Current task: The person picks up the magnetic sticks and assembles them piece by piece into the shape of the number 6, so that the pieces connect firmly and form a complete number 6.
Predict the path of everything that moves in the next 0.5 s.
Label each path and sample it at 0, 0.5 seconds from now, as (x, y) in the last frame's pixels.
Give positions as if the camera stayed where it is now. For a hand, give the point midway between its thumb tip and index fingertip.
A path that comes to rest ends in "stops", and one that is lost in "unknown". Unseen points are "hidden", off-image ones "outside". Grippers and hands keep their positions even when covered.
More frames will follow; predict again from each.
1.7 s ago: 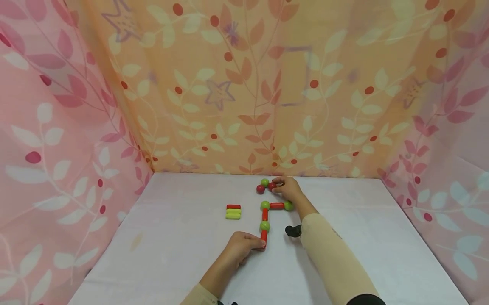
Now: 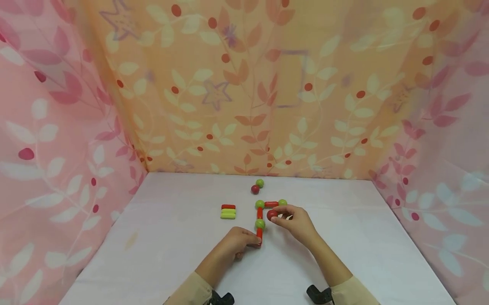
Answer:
red magnetic ball: (272, 215) (271, 229)
right hand: (272, 217) (271, 231)

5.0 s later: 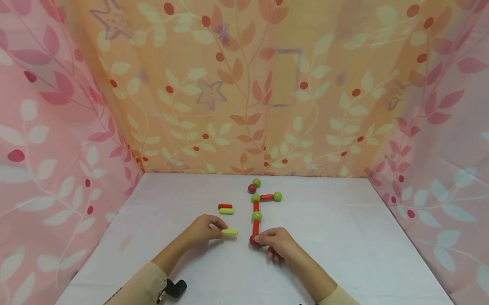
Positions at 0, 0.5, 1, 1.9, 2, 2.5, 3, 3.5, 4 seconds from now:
yellow-green magnetic stick: (230, 232) (241, 254) (251, 259) (252, 259) (252, 259) (252, 259) (252, 259) (253, 259) (260, 254)
left hand: (224, 234) (235, 255) (245, 260) (248, 242) stops
right hand: (255, 241) (254, 240) (254, 240) (254, 241) (254, 241) (254, 240) (258, 254) (256, 263) (265, 257)

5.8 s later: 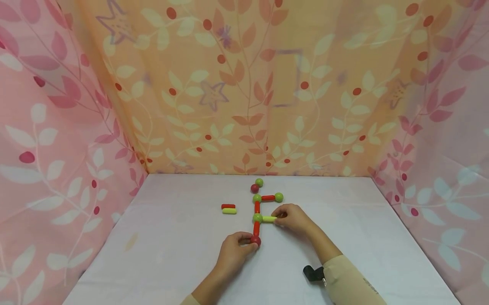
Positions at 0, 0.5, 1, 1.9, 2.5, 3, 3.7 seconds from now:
red magnetic stick: (228, 206) (228, 206) (228, 206) (228, 206) (227, 206) (227, 206) (233, 196)
right hand: (273, 220) (272, 221) (261, 199) (228, 193) (228, 205) (228, 207) (235, 198)

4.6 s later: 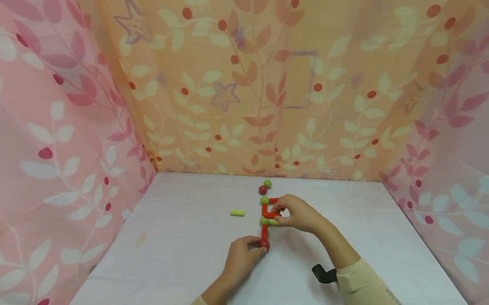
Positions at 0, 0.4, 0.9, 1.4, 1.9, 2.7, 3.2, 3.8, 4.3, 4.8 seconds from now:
red magnetic stick: (273, 215) (279, 231) (282, 244) (278, 248) stops
right hand: (275, 218) (282, 235) (283, 247) (279, 251) (279, 251) (279, 251) (279, 251) (280, 251) (281, 251) (283, 241)

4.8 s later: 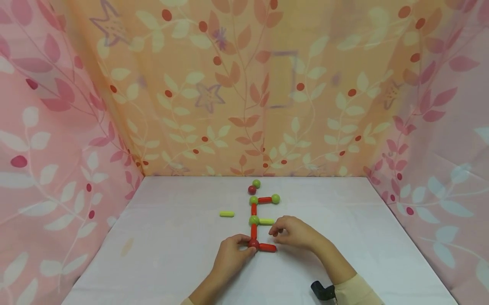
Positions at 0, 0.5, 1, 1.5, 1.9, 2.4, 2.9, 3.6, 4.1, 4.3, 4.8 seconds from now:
green magnetic ball: (257, 183) (257, 183) (257, 183) (257, 183) (257, 183) (255, 183) (257, 176) (272, 186) (282, 205) (285, 212) (287, 219)
left hand: (254, 247) (254, 247) (254, 247) (254, 247) (254, 246) (254, 246) (253, 247) (254, 247) (253, 247) (251, 246) (257, 224)
right hand: (272, 239) (269, 207) (260, 182) (257, 177) (256, 181) (255, 184) (256, 176) (270, 186) (280, 206) (283, 212) (286, 219)

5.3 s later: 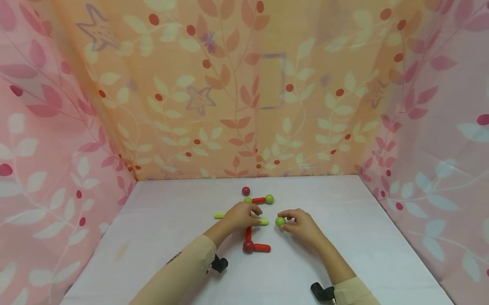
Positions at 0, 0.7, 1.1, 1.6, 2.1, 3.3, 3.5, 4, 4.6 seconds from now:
left hand: (261, 221) (260, 224) (259, 223) (259, 223) (259, 222) (213, 212) (212, 214) (216, 217) (220, 209)

